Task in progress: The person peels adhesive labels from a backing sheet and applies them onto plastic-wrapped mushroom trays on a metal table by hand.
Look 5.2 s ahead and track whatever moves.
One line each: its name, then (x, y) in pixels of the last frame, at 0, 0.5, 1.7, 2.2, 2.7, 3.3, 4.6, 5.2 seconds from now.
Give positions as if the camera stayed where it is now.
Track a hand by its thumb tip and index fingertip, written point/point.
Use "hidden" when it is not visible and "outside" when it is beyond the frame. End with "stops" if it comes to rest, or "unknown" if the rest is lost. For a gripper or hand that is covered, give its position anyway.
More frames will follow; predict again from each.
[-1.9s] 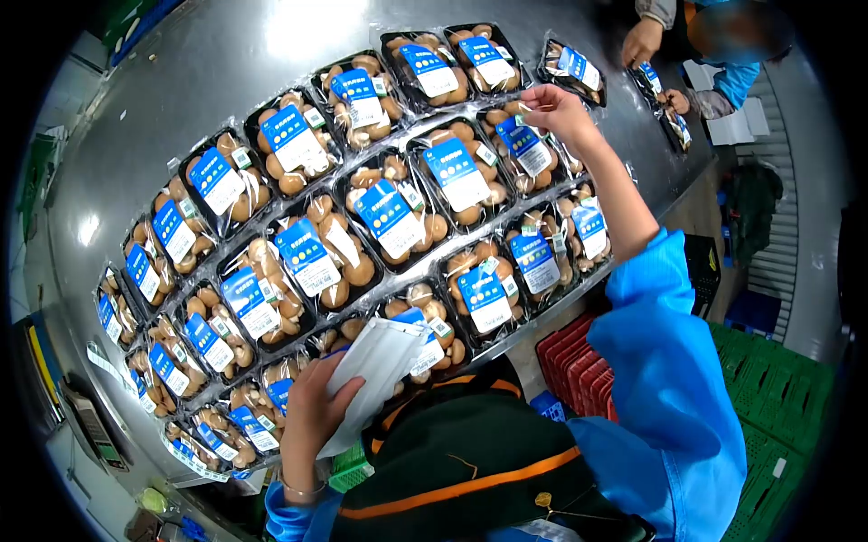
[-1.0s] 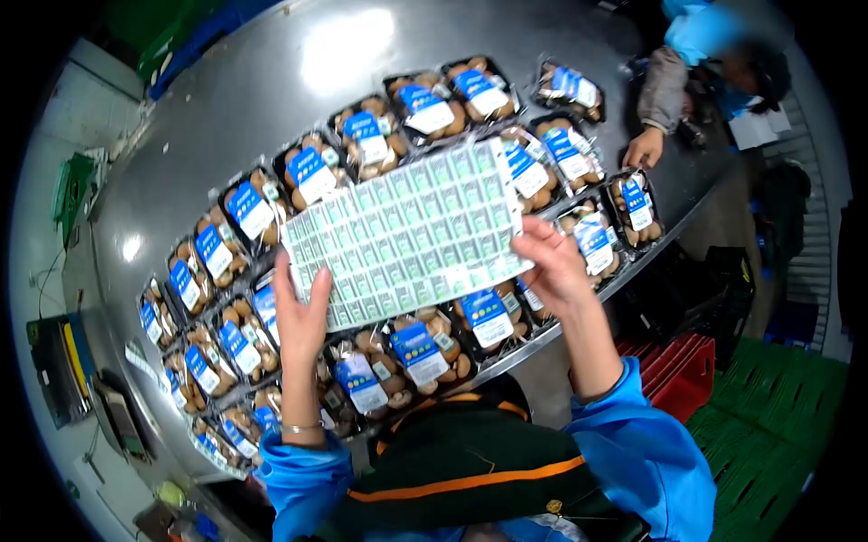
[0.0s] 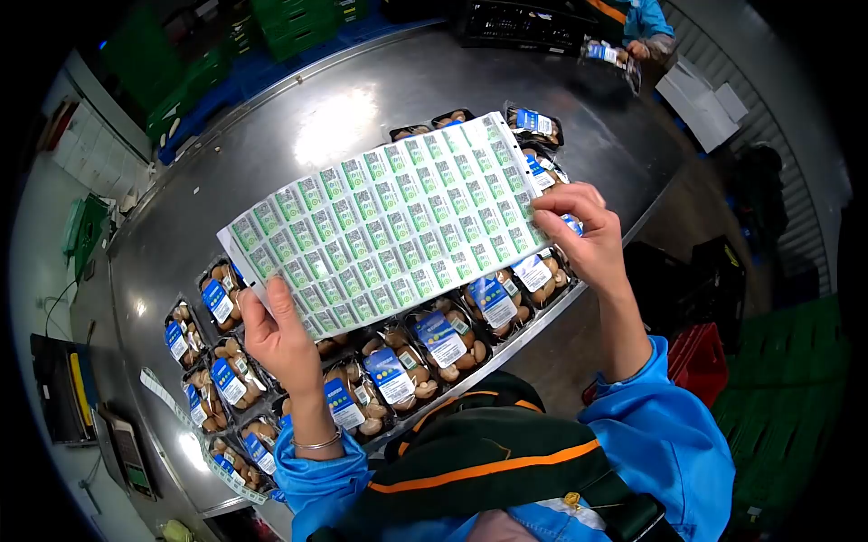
white backing sheet of green stickers: (387, 226) (432, 211) (537, 267) (518, 169) (536, 206) (508, 227) (477, 268) (448, 319)
left hand: (272, 285)/(283, 272) (281, 314)/(241, 278) (543, 225)/(536, 211) (570, 174)/(565, 166) (558, 186)/(552, 184) (495, 205)/(491, 206) (458, 261)/(452, 258) (427, 317)/(419, 308)
right hand: (539, 220)/(539, 203) (545, 253)/(533, 221) (588, 210)/(587, 214) (587, 165)/(579, 158) (573, 181)/(566, 178) (550, 111)/(546, 107) (415, 142)/(429, 134) (475, 276)/(451, 268)

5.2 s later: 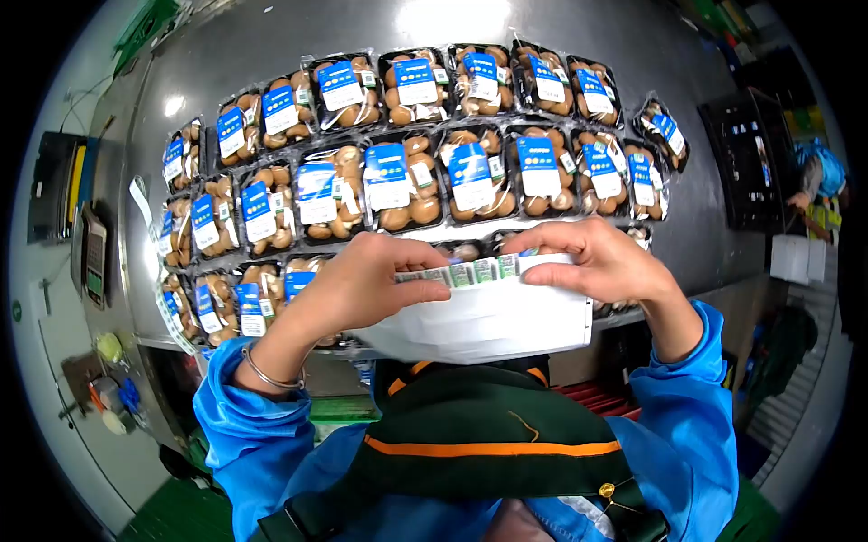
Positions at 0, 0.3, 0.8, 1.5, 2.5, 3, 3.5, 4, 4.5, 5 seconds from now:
white backing sheet of green stickers: (468, 312) (325, 361) (321, 343) (318, 317) (248, 336) (199, 323) (173, 338) (230, 267) (243, 265) (228, 269)
left hand: (443, 295)/(441, 274) (339, 343)/(351, 317) (290, 295)/(303, 279) (258, 298)/(263, 276) (208, 330)/(213, 306) (176, 302)/(179, 283) (167, 314)/(176, 294) (180, 263)/(182, 246) (175, 273)/(177, 258) (175, 285)/(177, 266)
right hand: (533, 282)/(509, 250) (374, 329)/(370, 315) (544, 169)/(553, 165) (559, 247)/(560, 252) (481, 137)/(495, 125) (221, 315)/(206, 280) (175, 312)/(179, 302) (437, 48)/(463, 42) (470, 41)/(482, 40) (393, 53)/(420, 32)

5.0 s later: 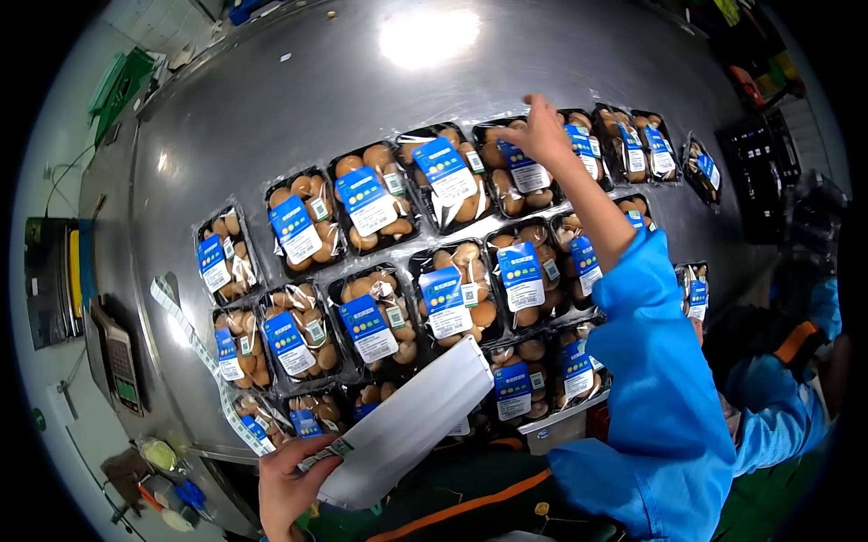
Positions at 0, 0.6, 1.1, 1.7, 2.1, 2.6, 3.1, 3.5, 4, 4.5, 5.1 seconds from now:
white backing sheet of green stickers: (404, 427) (371, 454) (296, 519) (277, 496) (291, 497) (309, 513) (315, 508) (367, 500) (406, 512) (386, 494) (308, 491)
small green sticker: hidden hidden hidden hidden hidden hidden hidden (321, 474) (390, 489) (532, 239) hidden
left hand: (335, 461)/(327, 440) (341, 460)/(338, 437) (265, 486)/(262, 473) (215, 460)/(213, 449) (227, 492)/(227, 478) (256, 493)/(257, 479) (294, 478)/(295, 467) (310, 471)/(312, 460) (371, 481)/(376, 471) (305, 465)/(315, 467) (243, 518)/(247, 517)
right hand: (500, 131)/(523, 104) (348, 417)/(311, 370) (280, 508)/(272, 493) (449, 313)/(469, 296) (468, 295)/(487, 289) (479, 390)/(498, 392) (346, 503)/(342, 499) (535, 383)/(540, 378) (414, 495)/(414, 474) (535, 239)/(537, 243) (381, 427)/(367, 402)

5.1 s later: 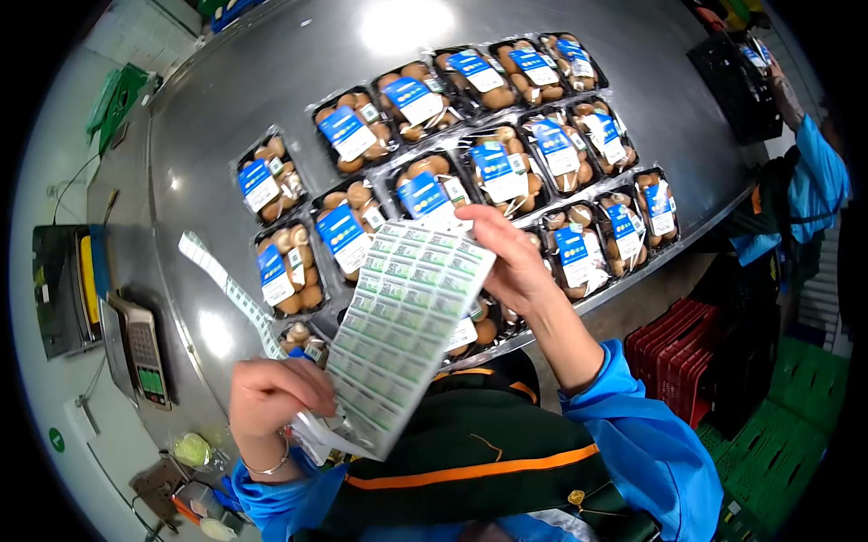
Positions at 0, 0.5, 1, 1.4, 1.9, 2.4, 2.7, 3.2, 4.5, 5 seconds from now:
white backing sheet of green stickers: (404, 325) (365, 315) (381, 363) (353, 306) (400, 367) (373, 358) (334, 332) (335, 362) (308, 376) (251, 395)
left hand: (308, 404)/(313, 403) (325, 424)/(281, 329) (331, 411)/(324, 374) (358, 415)/(345, 389) (379, 402)/(375, 384) (380, 399)/(371, 383) (377, 399)/(374, 389) (382, 407)/(382, 396) (263, 389)/(251, 370) (174, 373)/(154, 358)
right hand: (481, 221)/(459, 212) (365, 372)/(357, 360) (353, 401)/(336, 371) (377, 396)/(377, 379) (410, 385)/(409, 374) (414, 397)/(408, 389) (417, 393)/(414, 385) (412, 403)/(405, 389) (452, 293)/(456, 279) (452, 287)/(466, 274)

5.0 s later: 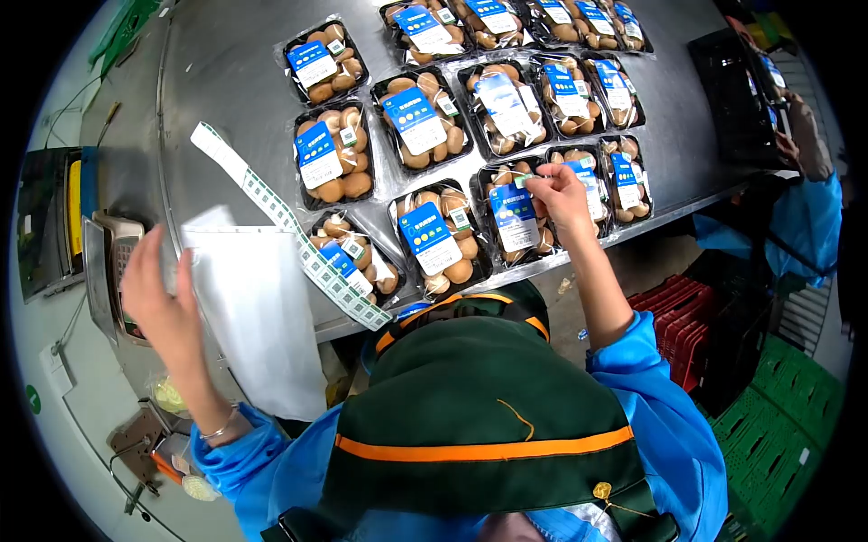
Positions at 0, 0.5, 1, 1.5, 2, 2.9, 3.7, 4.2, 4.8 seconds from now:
small white QR sticker: (460, 217) (460, 217) (460, 226) (461, 236) (461, 247) (377, 280) (402, 210) (403, 194) (402, 183)
left hand: (177, 252)/(154, 226) (449, 222)/(448, 199) (465, 218)/(465, 205) (455, 220)/(451, 212) (467, 250)/(463, 242) (375, 282)/(364, 272) (399, 214)/(391, 204) (393, 193)/(389, 186) (394, 183)/(391, 175)
right hand: (527, 182)/(538, 172) (549, 231)/(555, 229) (544, 228)/(551, 208) (509, 129)/(504, 118) (470, 207)/(469, 188) (437, 222)/(435, 203) (434, 215)/(436, 203) (437, 214)/(438, 204) (425, 225)/(431, 213)

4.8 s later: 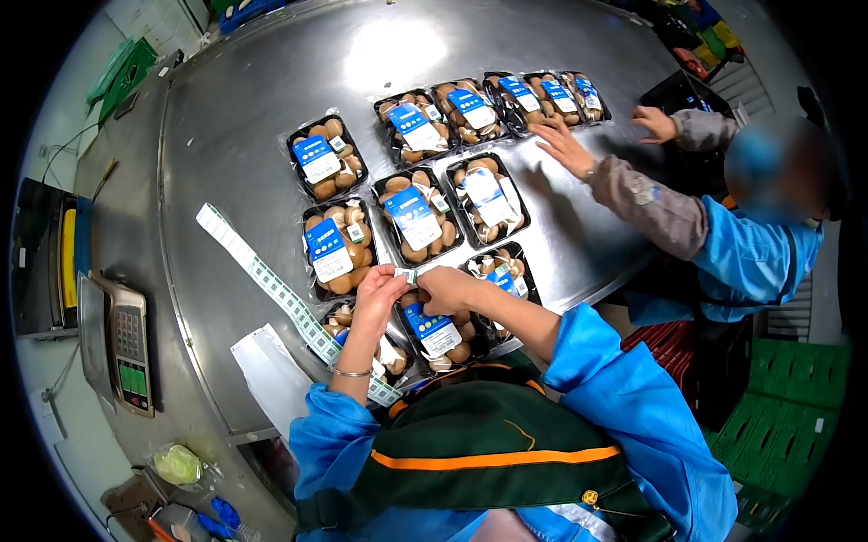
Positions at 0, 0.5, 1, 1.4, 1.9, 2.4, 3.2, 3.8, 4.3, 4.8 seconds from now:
plastic-wrapped black mushroom tray: (438, 329) (438, 329) (438, 329) (421, 336) (441, 315) (423, 326) stops
blue and white product label: (433, 327) (433, 327) (433, 327) (435, 324) (440, 320) (502, 383) (439, 372) (395, 399) (373, 405) (304, 417)
left hand: (400, 276)/(396, 269) (394, 275)/(389, 268) (403, 274)/(397, 266) (407, 282)/(401, 272) (382, 275)/(390, 262) (394, 269)/(389, 253) (419, 389)/(413, 383) (376, 406)/(356, 384) (355, 410)/(348, 387) (282, 423)/(285, 413)
right hand: (429, 311)/(432, 300) (447, 304)/(443, 293) (435, 306)/(434, 298) (433, 363)/(432, 358) (457, 307)/(454, 296) (531, 347)/(533, 341) (423, 385)/(413, 389) (354, 336)/(354, 325) (348, 340)/(350, 333) (401, 386)/(388, 383)

